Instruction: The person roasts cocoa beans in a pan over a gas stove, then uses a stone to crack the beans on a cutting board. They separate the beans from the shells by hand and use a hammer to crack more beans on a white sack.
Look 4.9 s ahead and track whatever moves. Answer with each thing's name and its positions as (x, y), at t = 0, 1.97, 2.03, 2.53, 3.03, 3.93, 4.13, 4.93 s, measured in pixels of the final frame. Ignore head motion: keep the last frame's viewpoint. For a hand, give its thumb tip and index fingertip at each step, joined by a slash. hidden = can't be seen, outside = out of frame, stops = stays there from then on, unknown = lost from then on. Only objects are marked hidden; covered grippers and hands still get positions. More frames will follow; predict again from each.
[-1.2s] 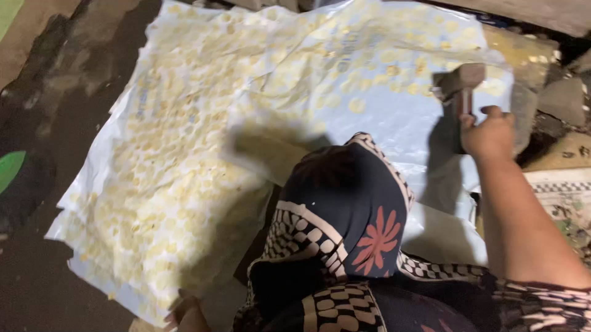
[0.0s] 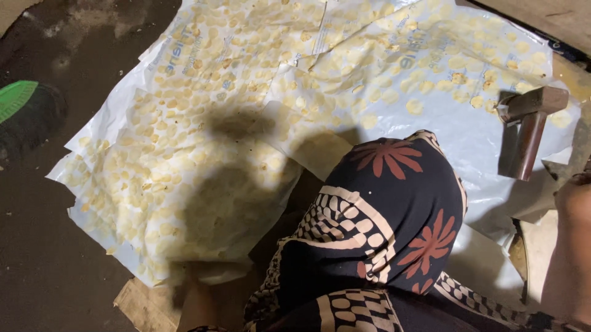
white plastic sheet with flattened yellow chips: (180, 161) (190, 141) (191, 136) (208, 112) (185, 81) stops
left hand: (172, 289)/(190, 278) (166, 220)/(159, 240) (178, 198)/(174, 212) (272, 167)/(266, 160) (276, 115)/(271, 128) outside outside outside
right hand: (581, 175)/(574, 170) (588, 192)/(581, 192) (590, 189)/(587, 188) unknown

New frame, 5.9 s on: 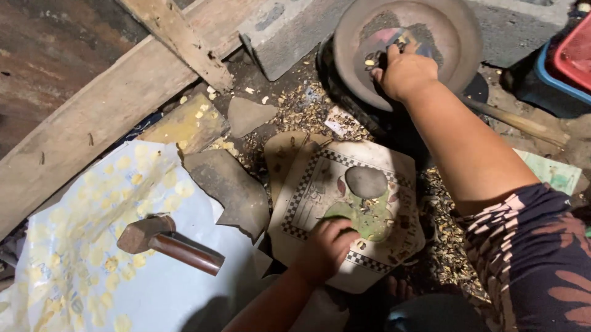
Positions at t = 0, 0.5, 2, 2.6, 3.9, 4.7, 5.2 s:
round grey stone: (366, 182) (366, 182) (373, 207) (348, 209) (342, 198) (330, 200) (340, 194)
handful of roasted beans: (383, 66) (391, 63) hidden hidden hidden hidden (341, 205)
left hand: (347, 243)/(357, 236) (334, 186)/(337, 175) (330, 215)/(334, 204) (326, 217)/(327, 210) (322, 212)/(321, 204) (311, 215)/(313, 210) (319, 204)/(315, 185)
right hand: (374, 68)/(396, 53) (400, 82)/(393, 71) (368, 227)/(367, 198) (346, 224)/(343, 197) (338, 213)/(338, 187) (335, 217)/(329, 190) (340, 211)/(338, 187)

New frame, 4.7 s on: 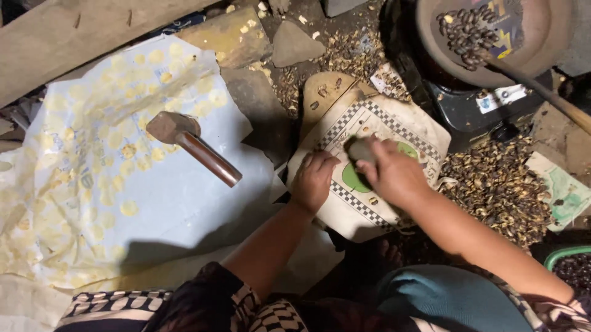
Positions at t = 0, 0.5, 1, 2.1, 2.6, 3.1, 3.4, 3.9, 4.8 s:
round grey stone: (361, 151) (371, 149) (382, 142) (380, 137) (378, 154) (378, 154) (380, 149) (411, 148) (411, 148)
handful of roasted beans: hidden (363, 163) (363, 163) (363, 163) (363, 163) (363, 163) (363, 163) (365, 167) (373, 170)
left hand: (335, 162)/(339, 157) (346, 153)/(350, 132) (351, 168)/(343, 133) (337, 179)/(339, 146) (325, 251)/(332, 249) (314, 188)/(317, 190) (316, 191)/(314, 188) (366, 159)/(361, 159) (373, 158)/(374, 163)
right hand: (363, 168)/(364, 141) (369, 163)/(373, 141) (378, 162)/(385, 136) (380, 159)/(373, 135) outside/(456, 263) (482, 213)/(475, 198) (376, 170)/(380, 137) (371, 178)/(375, 173) (383, 166)/(379, 176)

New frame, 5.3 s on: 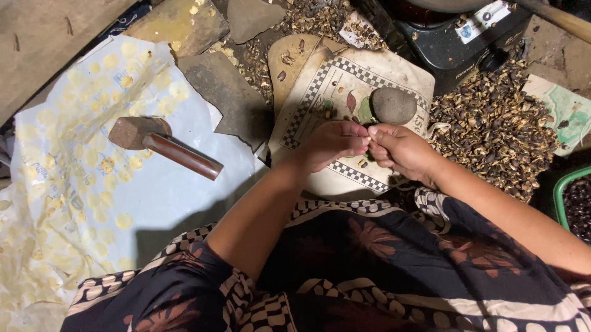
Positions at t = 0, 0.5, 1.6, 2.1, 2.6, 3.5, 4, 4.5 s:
hammer with brown handle: (162, 145) (162, 145) (162, 145) (162, 145) (162, 145) (162, 145) (162, 145) (204, 131)
handful of roasted beans: (368, 139) (326, 116) (343, 127) (351, 126) (356, 131) (362, 129) (71, 113) hidden
left hand: (367, 142)/(366, 134) (321, 98)/(319, 112) (339, 108)/(345, 121) (344, 116)/(360, 112) (356, 105)/(376, 108) (363, 111)/(369, 112) (49, 90)/(71, 68) (164, 135)/(163, 128)
right hand: (370, 129)/(371, 143) (355, 165)/(355, 158) (366, 140)/(359, 131) (368, 132)/(365, 123) (369, 126)/(367, 127) (436, 80)/(427, 89) (229, 118)/(229, 111) (193, 144)/(214, 131)

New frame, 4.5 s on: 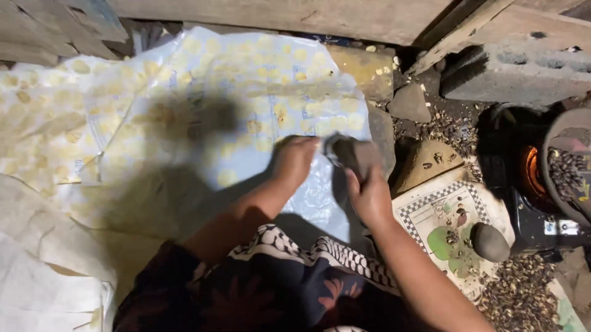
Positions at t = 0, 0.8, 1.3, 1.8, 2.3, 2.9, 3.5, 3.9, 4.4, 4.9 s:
hammer with brown handle: (356, 166) (385, 138) (408, 140) (367, 155) (400, 169) (354, 168) (336, 159) (315, 171) (313, 162) (296, 177)
left hand: (316, 144)/(321, 139) (317, 153)/(318, 147) (327, 143)/(323, 142) (296, 163)/(297, 154) (310, 164)/(310, 157) (278, 172)/(278, 163) (297, 168)/(295, 164) (270, 178)/(271, 169) (270, 169)/(271, 153) (249, 166)/(251, 151)
right hand: (344, 170)/(361, 171) (368, 143)/(389, 137) (386, 141)/(389, 150) (345, 161)/(366, 159) (354, 179)/(371, 180) (333, 169)/(354, 169) (326, 165)/(344, 165) (312, 182)/(327, 173) (303, 172)/(318, 165) (290, 181)/(304, 175)

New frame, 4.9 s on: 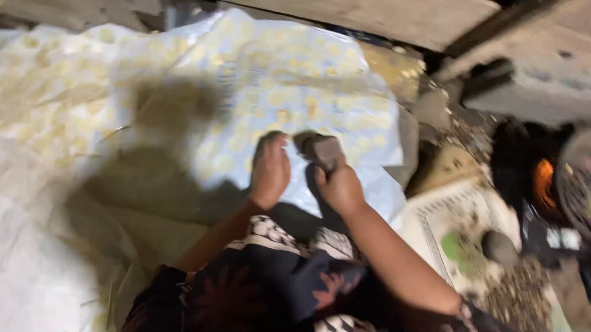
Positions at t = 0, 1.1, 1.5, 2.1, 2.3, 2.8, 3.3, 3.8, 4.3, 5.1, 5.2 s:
hammer with brown handle: (325, 161) (339, 171) stops
slotted ladle with wooden handle: hidden outside outside outside outside (577, 223) outside (585, 219) (587, 216) outside outside
left hand: (280, 146)/(285, 131) (252, 219)/(252, 182) (272, 201)/(271, 172) (286, 207)/(286, 180) (258, 196)/(257, 167) (240, 189)/(243, 159) (223, 191)/(228, 158) (239, 196)/(241, 165) (242, 199)/(244, 168) (250, 199)/(251, 170) (269, 206)/(271, 178)
right hand: (317, 165)/(331, 160) (492, 284)/(490, 282) outside outside outside outside/(587, 245) outside (590, 254)/(589, 256) outside outside outside

